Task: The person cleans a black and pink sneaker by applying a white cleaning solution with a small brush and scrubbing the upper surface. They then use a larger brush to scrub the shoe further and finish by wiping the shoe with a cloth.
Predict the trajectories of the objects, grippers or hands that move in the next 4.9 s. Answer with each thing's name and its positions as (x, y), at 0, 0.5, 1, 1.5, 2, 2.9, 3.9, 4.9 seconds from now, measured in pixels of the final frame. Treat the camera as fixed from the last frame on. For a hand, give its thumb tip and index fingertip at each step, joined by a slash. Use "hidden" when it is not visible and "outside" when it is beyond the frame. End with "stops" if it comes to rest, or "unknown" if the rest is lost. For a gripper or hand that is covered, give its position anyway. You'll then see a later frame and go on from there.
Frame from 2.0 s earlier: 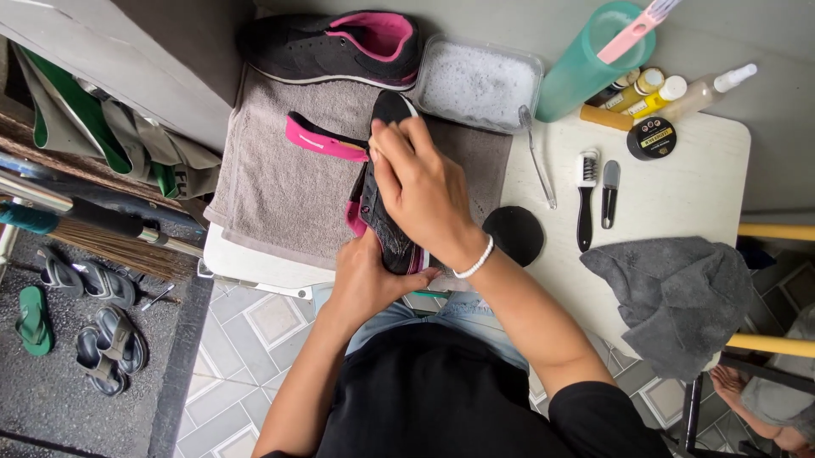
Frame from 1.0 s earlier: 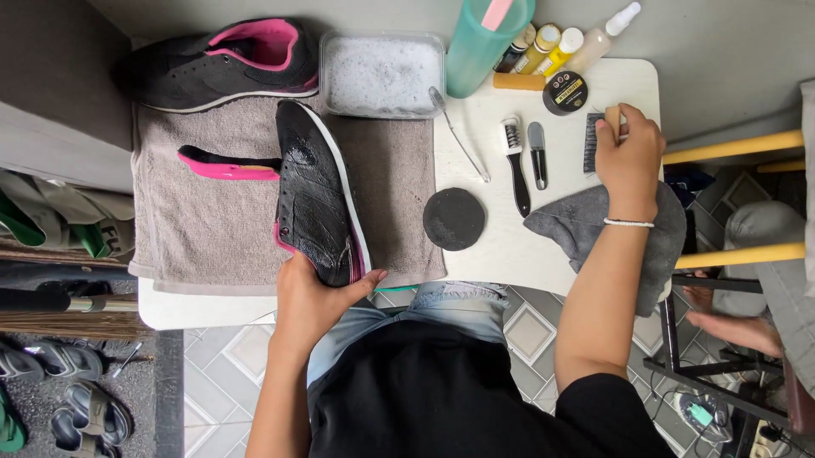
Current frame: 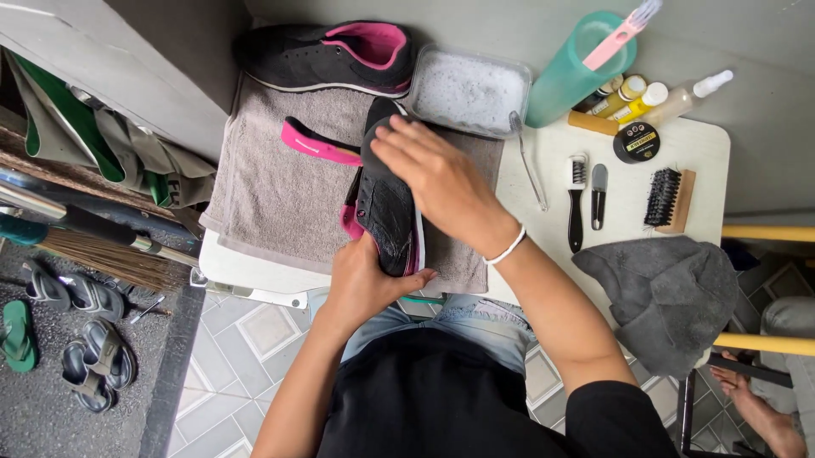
black and pink sneaker: (388, 197) (386, 186) (388, 183) (390, 186) (391, 182) (390, 177) (391, 177) (405, 214)
round black sponge pad: (385, 142) (393, 249) (365, 180) (395, 274) (382, 181) (385, 214) (387, 248) (511, 214)
dark gray cloth: (665, 296) (665, 296) (665, 296) (665, 296) (665, 296) (665, 296) (665, 296) (678, 325)
left hand: (427, 275)/(387, 242) (429, 279)/(391, 246) (420, 280)/(386, 242) (412, 282)/(388, 251) (426, 283)/(392, 240) (418, 281)/(389, 247) (422, 282)/(395, 251) (420, 312)/(398, 291)
right hand: (400, 159)/(372, 145) (413, 265)/(381, 239) (395, 189)/(353, 184) (420, 280)/(382, 277) (410, 197)/(379, 172) (409, 225)/(379, 208) (417, 251)/(380, 245) (599, 330)/(601, 317)

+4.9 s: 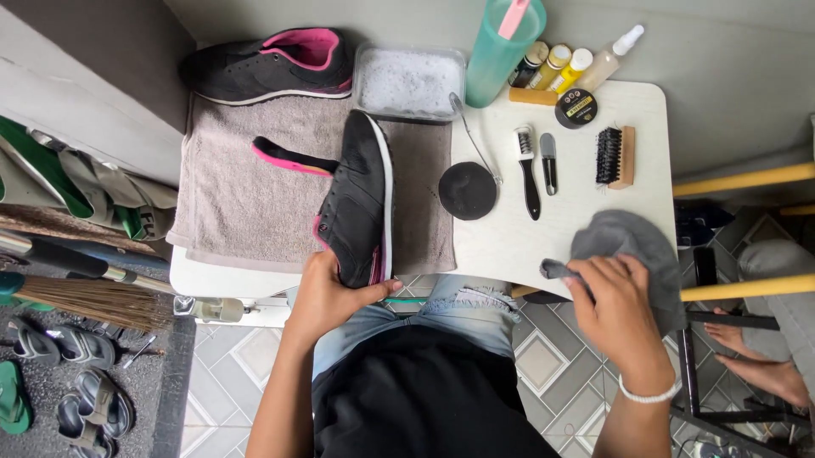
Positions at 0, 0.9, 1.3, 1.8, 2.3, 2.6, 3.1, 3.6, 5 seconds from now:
dark gray cloth: (627, 257) (355, 251) (353, 230) (403, 259) (402, 261) (353, 243) (403, 260) (428, 247) (396, 268)
right hand: (566, 283)/(566, 271) (375, 257)/(366, 265) (373, 247)/(355, 240) (372, 194)/(350, 179) (376, 202)/(358, 180) (371, 261)/(351, 255) (383, 214)/(360, 197) (353, 270)/(338, 261) (346, 218)/(337, 220)

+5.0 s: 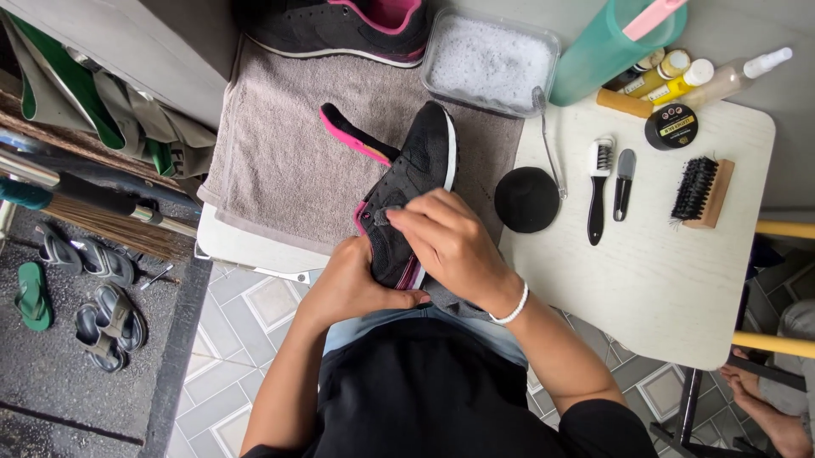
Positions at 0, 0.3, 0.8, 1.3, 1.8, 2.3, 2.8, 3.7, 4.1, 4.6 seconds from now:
black and pink sneaker: (410, 186) (410, 185) (409, 187) (407, 187) (402, 200) (402, 203) (412, 171) (399, 203) (410, 170) (403, 196)
dark gray cloth: (448, 300) (444, 296) (400, 235) (439, 282) (463, 289) (464, 290) (462, 302) (457, 296) (458, 302) (457, 279)
right hand: (396, 221)/(386, 221) (402, 232)/(396, 238) (410, 242)/(402, 245) (424, 226)/(419, 230) (416, 165)/(415, 173) (411, 158)/(412, 170) (372, 219)/(372, 230) (397, 190)/(393, 202) (382, 215)/(382, 228) (430, 191)/(415, 180)

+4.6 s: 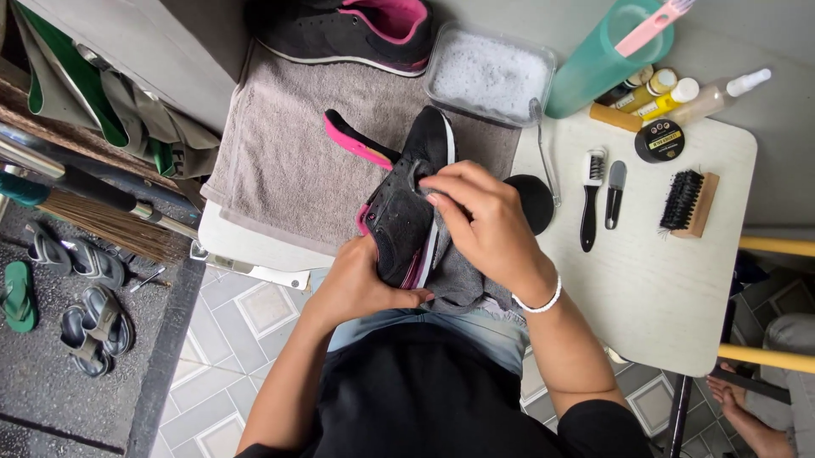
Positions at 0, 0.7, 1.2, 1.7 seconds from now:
dark gray cloth: (458, 280) (401, 209) (447, 276) (418, 212)
left hand: (422, 301)/(399, 262) (422, 296)/(398, 251) (423, 301)/(400, 255) (429, 300)/(404, 241)
right hand: (434, 194)/(420, 184) (419, 227)/(400, 223) (432, 236)/(418, 237) (423, 223)/(414, 220)

